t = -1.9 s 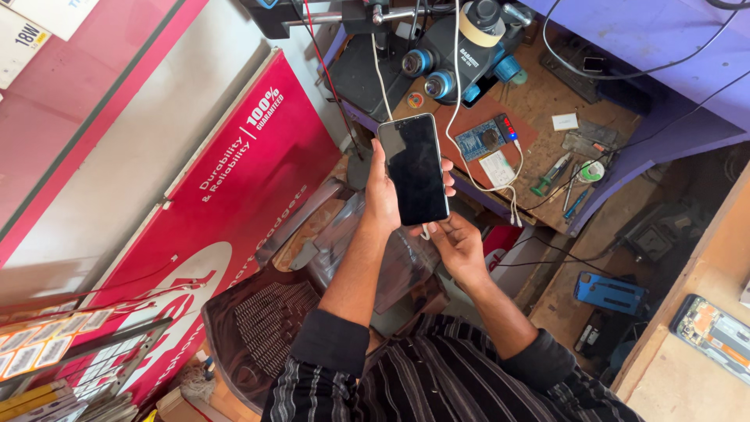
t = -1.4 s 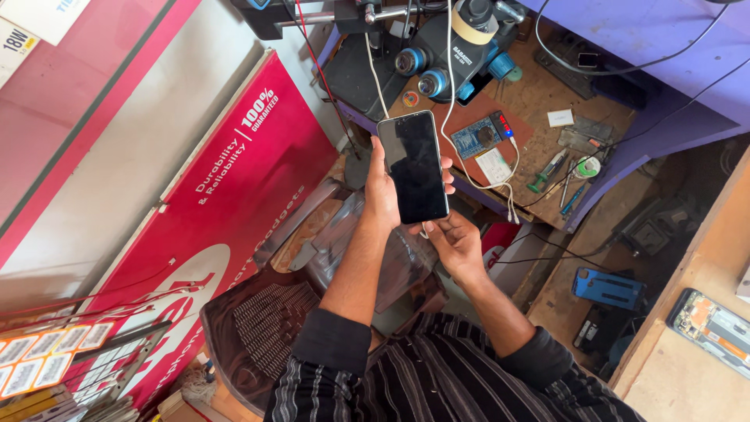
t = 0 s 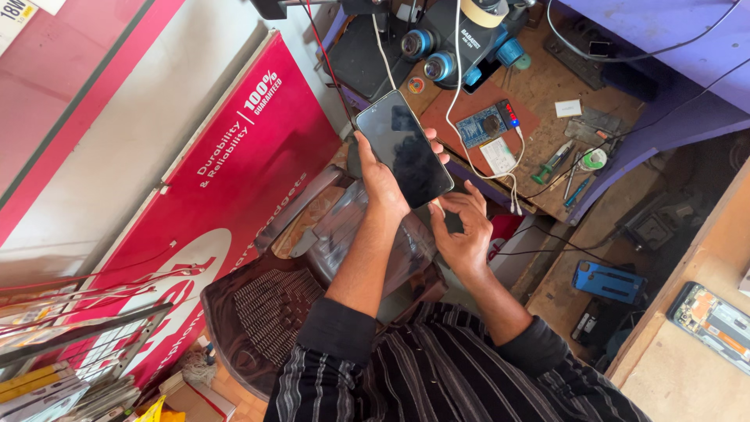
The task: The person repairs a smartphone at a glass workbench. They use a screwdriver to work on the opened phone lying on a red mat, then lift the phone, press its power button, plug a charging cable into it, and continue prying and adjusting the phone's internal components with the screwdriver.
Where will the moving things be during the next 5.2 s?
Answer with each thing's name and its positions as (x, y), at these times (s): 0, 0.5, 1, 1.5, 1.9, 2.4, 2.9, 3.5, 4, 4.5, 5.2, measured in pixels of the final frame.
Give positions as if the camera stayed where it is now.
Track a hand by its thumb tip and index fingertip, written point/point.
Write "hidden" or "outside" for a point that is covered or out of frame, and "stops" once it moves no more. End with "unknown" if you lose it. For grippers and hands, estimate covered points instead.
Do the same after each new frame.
black smartphone: (404, 150) (403, 151) (398, 154) (389, 153) (391, 155) (388, 159) (445, 169) (445, 166) (400, 154) (377, 165) (358, 214)
white charging cable: (387, 67) (389, 69) (395, 85) (409, 101) (415, 103) (409, 100) (371, 114) (370, 116) (383, 81) (402, 100) (392, 92)
left hand: (353, 134)/(416, 125) (351, 137)/(415, 127) (345, 142)/(405, 125) (335, 145)/(387, 122) (337, 147)/(397, 130) (333, 154)/(391, 133) (441, 196)/(429, 146) (452, 189)/(431, 163) (379, 156)/(397, 153) (328, 156)/(377, 138) (305, 206)/(363, 191)
right hand: (433, 205)/(442, 205) (434, 203)/(445, 203) (434, 200)/(444, 201) (429, 198)/(439, 202) (429, 201)/(433, 203) (422, 209)/(438, 196) (450, 217)/(467, 180) (478, 219)/(469, 178) (422, 222)/(435, 192) (415, 209)/(423, 201) (426, 247)/(429, 229)

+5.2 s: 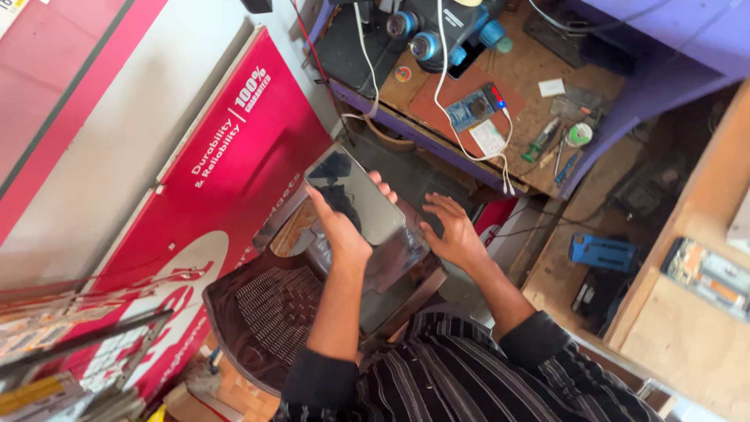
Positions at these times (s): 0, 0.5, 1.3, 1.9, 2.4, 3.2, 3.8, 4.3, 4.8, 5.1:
black smartphone: (355, 196) (382, 374) outside outside outside outside outside outside stops
left hand: (303, 190)/(359, 172) (353, 336)/(403, 358) outside outside outside outside outside outside outside outside
right hand: (424, 227)/(425, 209) (417, 408)/(426, 397) outside outside outside outside outside outside outside outside

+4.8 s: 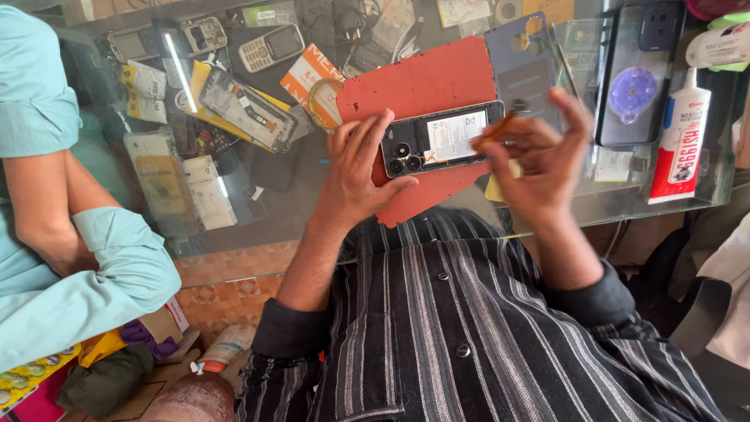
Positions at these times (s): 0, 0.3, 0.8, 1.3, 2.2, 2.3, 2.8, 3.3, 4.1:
orange precision screwdriver: (498, 127) (440, 124) (414, 138) (414, 127) (400, 136) (403, 125) (401, 128) (456, 111) (537, 110)
left hand: (419, 185)/(384, 112) (416, 184)/(377, 104) (415, 183)/(378, 104) (413, 184)/(377, 107) (405, 178)/(372, 110) (407, 179)/(372, 110) (406, 175)/(375, 110) (392, 145)/(387, 142) (397, 135)/(395, 128)
right hand: (493, 147)/(551, 102) (433, 139)/(466, 113) (413, 149)/(424, 138) (403, 139)/(417, 120) (396, 148)/(402, 122) (396, 137)/(399, 110) (399, 139)/(405, 106) (449, 120)/(479, 83) (512, 121)/(574, 84)

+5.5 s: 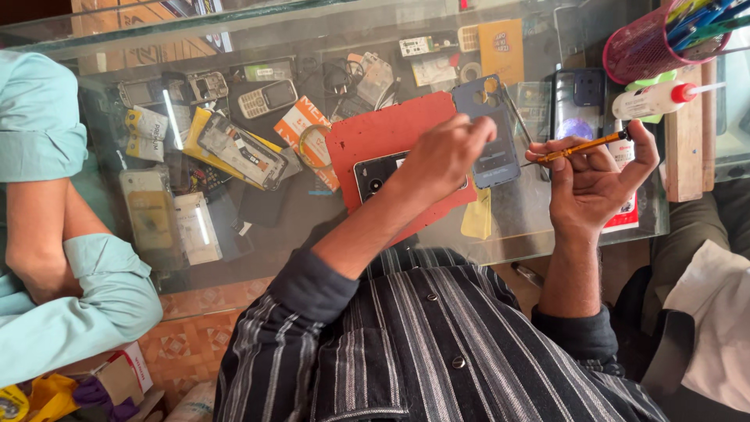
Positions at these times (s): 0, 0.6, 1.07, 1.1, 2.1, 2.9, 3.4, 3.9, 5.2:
orange precision screwdriver: (574, 149) (403, 141) (395, 151) (393, 153) (394, 156) (386, 160) (388, 150) (385, 156) (522, 144)
left hand: (471, 143)/(480, 136) (390, 217)/(353, 158) (387, 216)/(352, 156) (387, 215)/(352, 156) (388, 215)/(351, 156) (387, 213)/(351, 154) (386, 212)/(355, 156) (388, 210)/(374, 172) (378, 156)/(377, 153)
right hand: (559, 156)/(630, 132) (398, 155)/(420, 129) (396, 159)/(406, 139) (395, 159)/(404, 140) (396, 165)/(406, 145) (389, 166)/(393, 150) (381, 163)/(390, 142) (385, 161)/(382, 146) (507, 147)/(568, 112)

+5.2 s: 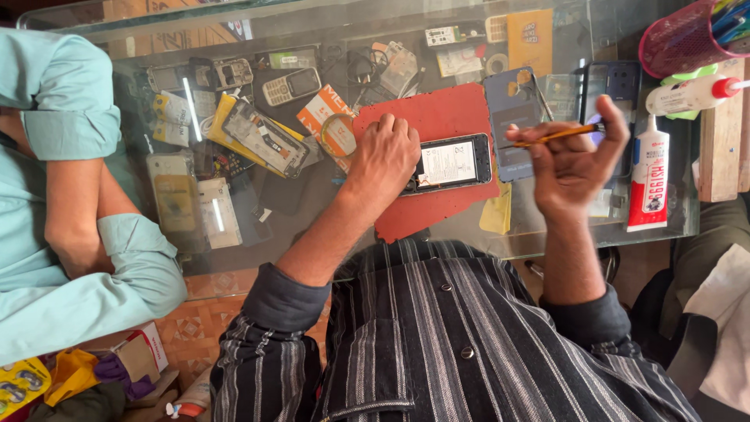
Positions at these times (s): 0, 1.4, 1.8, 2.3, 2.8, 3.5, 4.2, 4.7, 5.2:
orange precision screwdriver: (552, 137) (419, 185) (413, 188) (405, 195) (403, 191) (397, 193) (467, 196) (494, 185) (536, 183)
left hand: (401, 146)/(400, 143) (399, 204)/(371, 145) (400, 202)/(373, 146) (406, 199)/(377, 148) (399, 195)/(376, 147) (400, 194)/(376, 148) (394, 193)/(390, 177) (398, 199)/(396, 195) (409, 192)/(405, 185)
right hand: (535, 140)/(602, 104) (417, 195)/(435, 174) (410, 197)/(425, 182) (399, 203)/(403, 197) (407, 198)/(401, 194) (414, 205)/(407, 203) (460, 189)/(448, 168) (496, 166)/(484, 140) (540, 165)/(534, 139)

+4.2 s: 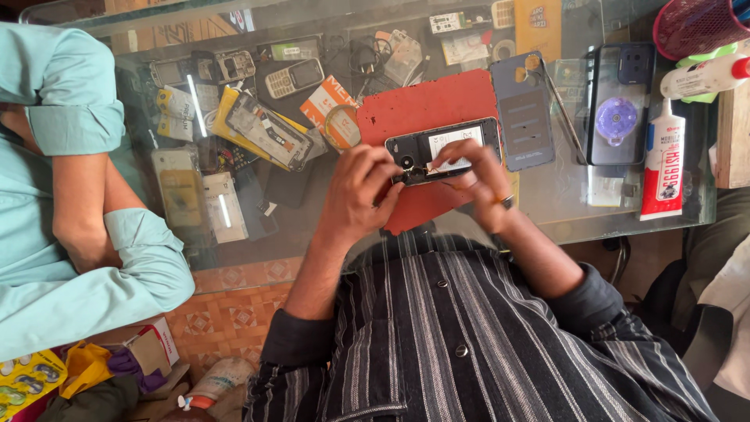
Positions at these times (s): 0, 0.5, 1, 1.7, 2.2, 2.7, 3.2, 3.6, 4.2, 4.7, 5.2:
orange precision screwdriver: (475, 185) (502, 174) (545, 172) (672, 151) (710, 207) (610, 172) (420, 149) (411, 141) (388, 153) (392, 139) (392, 135)
left hand: (400, 183)/(395, 168) (404, 190)/(402, 186) (415, 183)/(411, 176) (445, 130)/(444, 120) (413, 150)/(409, 138) (372, 145)/(374, 131) (408, 190)/(365, 126) (405, 193)/(378, 134) (403, 191)/(361, 125) stops
right hand: (467, 178)/(454, 158) (504, 154)/(491, 128) (549, 153)/(543, 126) (651, 160)/(646, 148) (688, 203)/(685, 204) (591, 174)/(626, 165) (416, 163)/(433, 134) (407, 154)/(422, 127) (403, 164)/(395, 161) (388, 147)/(389, 123) (385, 159)/(393, 131)

